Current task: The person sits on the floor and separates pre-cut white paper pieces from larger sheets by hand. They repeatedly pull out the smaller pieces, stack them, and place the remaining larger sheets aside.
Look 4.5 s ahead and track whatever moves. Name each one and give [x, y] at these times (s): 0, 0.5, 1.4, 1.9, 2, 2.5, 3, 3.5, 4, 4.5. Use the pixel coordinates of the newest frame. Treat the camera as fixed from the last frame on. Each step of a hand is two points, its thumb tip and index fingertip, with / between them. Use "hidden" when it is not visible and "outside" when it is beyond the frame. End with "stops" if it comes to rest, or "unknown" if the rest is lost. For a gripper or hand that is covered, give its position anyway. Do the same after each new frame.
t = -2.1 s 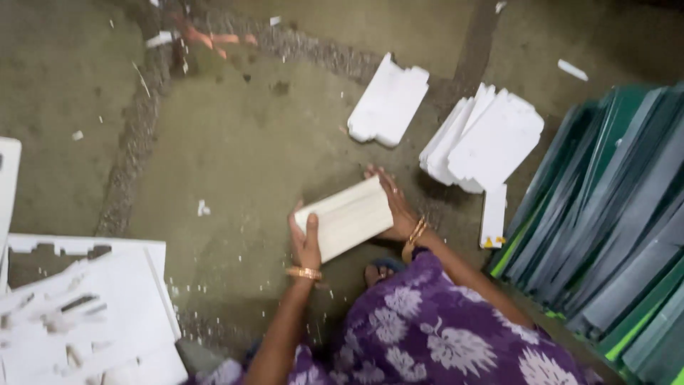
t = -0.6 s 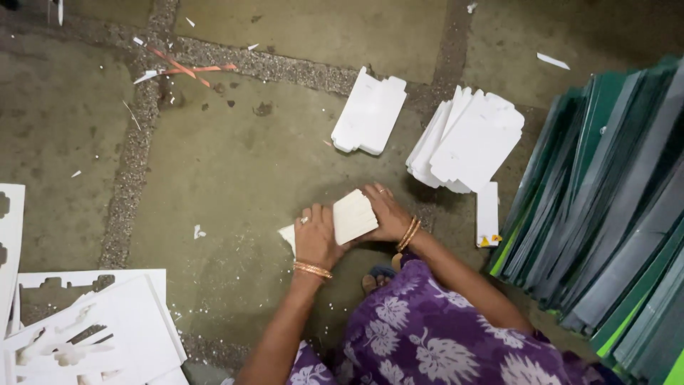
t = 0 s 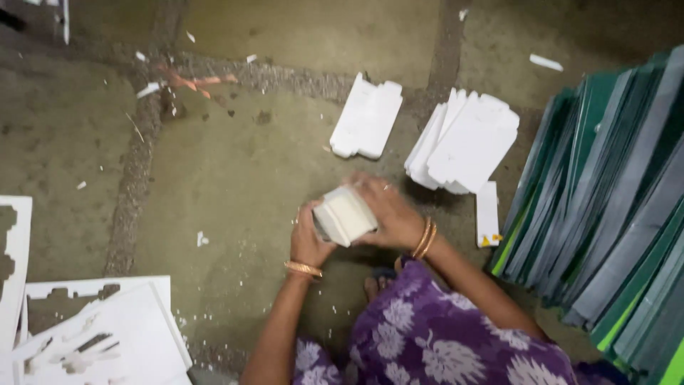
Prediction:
bundle of white die-cut paper pieces: [344, 215] [356, 209] [390, 89] [384, 103] stops
bundle of white die-cut paper pieces: [470, 141] [470, 141] [470, 141] [470, 141] [470, 141] [470, 141] [476, 145] [460, 197] [382, 234] [332, 199]
left hand: [344, 235]/[319, 200] [349, 233]/[321, 198] [368, 99]/[359, 100] [357, 117]/[349, 132] [352, 112]/[348, 129] [361, 179]/[346, 164] [460, 172]/[420, 150] [430, 212]/[401, 190] [383, 261]/[349, 201] [340, 229]/[322, 171]
right hand: [353, 243]/[349, 181] [359, 220]/[353, 176] [397, 107]/[397, 117] [389, 125]/[387, 128] [388, 123]/[384, 126] [503, 141]/[546, 126] [492, 149]/[478, 151] [474, 210]/[464, 204] [394, 261]/[389, 226] [380, 232]/[397, 179]

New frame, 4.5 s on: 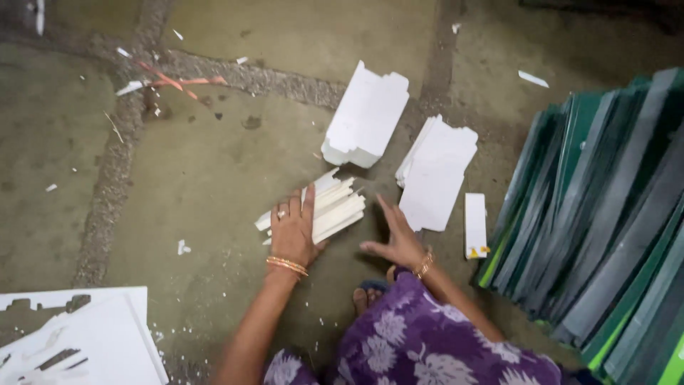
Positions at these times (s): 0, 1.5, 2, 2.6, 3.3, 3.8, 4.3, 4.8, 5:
bundle of white die-cut paper pieces: [317, 211] [320, 224] [318, 226] [323, 226] [316, 225] [315, 227] [323, 227] [316, 229] [312, 234]
left hand: [324, 243]/[307, 182] [260, 220]/[270, 204] [278, 220]/[250, 212] [327, 217]/[310, 191] [324, 214]/[307, 195] [354, 263]/[312, 205] [347, 260]/[311, 207] [341, 257]/[306, 210] [341, 258]/[308, 210]
right hand: [364, 246]/[381, 193] [344, 257]/[341, 187] [345, 253]/[351, 193] [347, 257]/[364, 192] [350, 245]/[340, 216] [344, 265]/[332, 208] [367, 222]/[374, 170] [370, 188]/[343, 166] [332, 207]/[323, 206]

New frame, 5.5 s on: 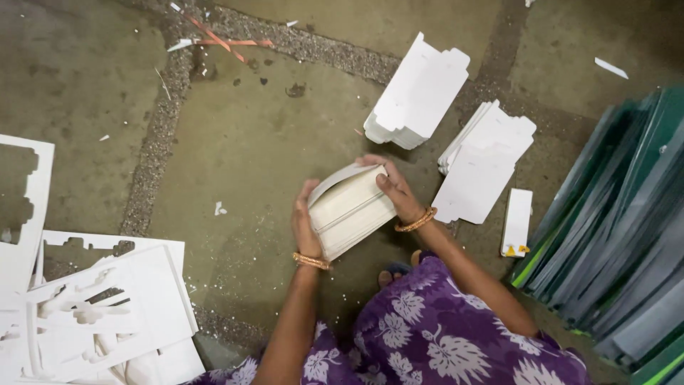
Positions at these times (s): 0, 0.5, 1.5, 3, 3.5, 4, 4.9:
bundle of white die-cut paper pieces: [348, 212] [355, 211] [356, 207] [458, 83] [452, 75] stops
bundle of white die-cut paper pieces: [485, 161] [485, 161] [485, 161] [485, 161] [485, 161] [499, 167] [450, 187]
left hand: [288, 204]/[299, 183] [307, 220]/[305, 198] [299, 198]/[317, 197] [435, 79]/[428, 72] [399, 68]/[352, 45] [400, 220]/[387, 194] [450, 207]/[427, 195]
right hand: [376, 179]/[359, 169] [393, 175]/[371, 155] [406, 245]/[412, 179] [486, 121]/[466, 94] [500, 133]/[522, 128] [504, 184]/[518, 175] [462, 193]/[458, 186]

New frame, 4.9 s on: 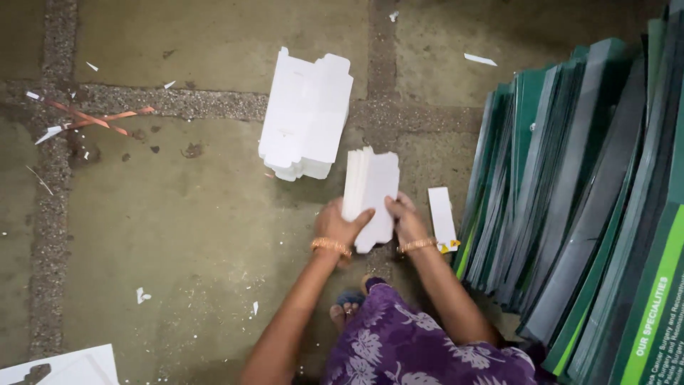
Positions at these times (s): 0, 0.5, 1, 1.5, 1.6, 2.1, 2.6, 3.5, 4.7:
bundle of white die-cut paper pieces: [370, 198] [326, 234] [324, 229] [335, 230] [333, 236] [322, 83] [371, 112] stops
left hand: [375, 215]/[356, 209] [315, 255]/[298, 229] [320, 252]/[273, 221] [316, 258]/[303, 239] [324, 263]/[305, 250] [309, 118]/[297, 119] [237, 86]/[277, 92] [264, 117]/[293, 126] outside
right hand: [390, 199]/[387, 193] [338, 241]/[337, 207] [347, 232]/[347, 192] [356, 229]/[349, 204] [355, 233]/[358, 192] [355, 97]/[345, 84] [388, 98]/[371, 105] [340, 109]/[338, 99] [452, 206]/[451, 214]

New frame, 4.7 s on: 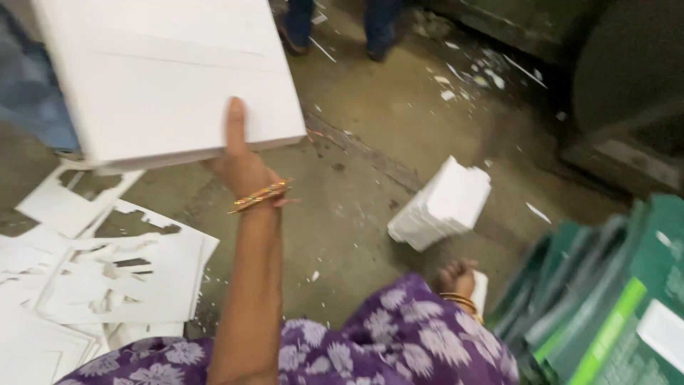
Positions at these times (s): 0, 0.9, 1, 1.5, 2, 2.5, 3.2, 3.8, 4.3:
stack of large white pre-cut sheets: [171, 73] [279, 160] [285, 153] [290, 170] [295, 207] [297, 207] [298, 244] [297, 223] [296, 224]
left hand: [235, 105]/[208, 104] [287, 222]/[281, 201] [298, 218]/[299, 201] [291, 215]/[264, 217] [250, 216]/[220, 209] [261, 232]/[239, 232] [258, 254]/[240, 266] [257, 240]/[241, 252] [248, 237]/[239, 248]
right hand: [464, 265]/[463, 269] [327, 109]/[326, 126] [325, 108]/[325, 123] [293, 156]/[290, 127] [294, 215]/[288, 193] [293, 212]/[292, 195] [299, 198]/[297, 175] [340, 213]/[356, 200] [340, 216]/[356, 202]

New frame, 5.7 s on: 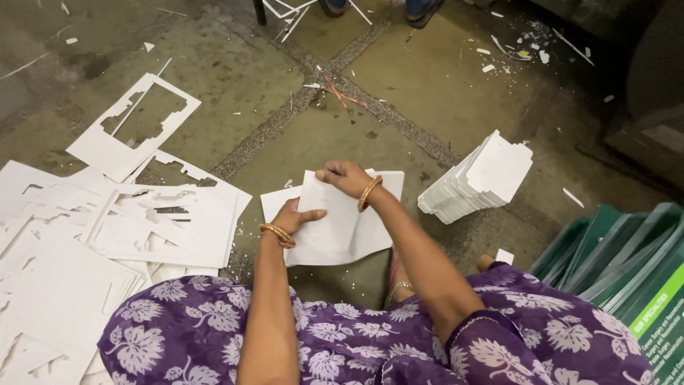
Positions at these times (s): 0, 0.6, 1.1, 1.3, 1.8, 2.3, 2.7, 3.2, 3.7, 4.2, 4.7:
thin batch of white pre-cut sheets: [333, 212] [342, 213] [348, 218] [351, 209] [332, 189] [305, 191] [317, 203] [323, 208] [327, 207] [334, 210] [344, 211]
bundle of white die-cut paper pieces: hidden hidden hidden hidden [330, 200] [348, 179] [389, 158] [525, 149] [513, 155] [499, 157] [499, 157]
left hand: [323, 213]/[322, 202] [334, 214]/[329, 200] [353, 225]/[356, 209] [340, 210]/[340, 198] [310, 166]/[320, 180] [286, 194]/[295, 204] [292, 206]/[289, 217] [290, 196]/[251, 195] [345, 206]/[317, 197] [344, 193]/[329, 198] [372, 209]/[364, 202]
right hand: [318, 175]/[331, 183] [320, 170]/[336, 182] [332, 170]/[353, 180] [356, 147]/[356, 147] [343, 187]/[344, 178] [374, 171]/[370, 168] [417, 132]/[418, 135] [563, 127]/[566, 135] [530, 138]/[550, 142] [546, 113]/[570, 95] [352, 207]/[352, 188]

